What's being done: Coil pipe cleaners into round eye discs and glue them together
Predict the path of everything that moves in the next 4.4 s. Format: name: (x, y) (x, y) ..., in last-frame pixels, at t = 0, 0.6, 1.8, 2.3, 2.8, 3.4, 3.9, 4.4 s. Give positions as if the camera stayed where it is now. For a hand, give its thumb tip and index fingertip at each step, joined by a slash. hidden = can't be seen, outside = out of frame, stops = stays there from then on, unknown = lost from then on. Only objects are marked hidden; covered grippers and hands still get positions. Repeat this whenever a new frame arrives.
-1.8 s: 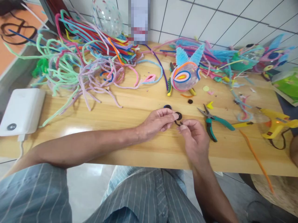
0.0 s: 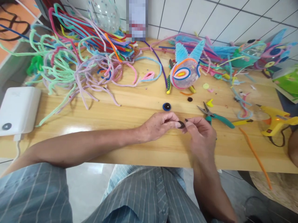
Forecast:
left hand: (182, 124)/(178, 128) (179, 128)/(175, 132) (181, 126)/(177, 128) (180, 125)/(175, 127) (176, 128)/(174, 131) (181, 127)/(176, 129) stops
right hand: (185, 122)/(186, 124) (179, 127)/(180, 129) (185, 122)/(185, 124) (185, 123)/(184, 125) (184, 127)/(183, 129) (185, 126)/(184, 127) (185, 125)/(184, 126) (183, 124)/(183, 126)

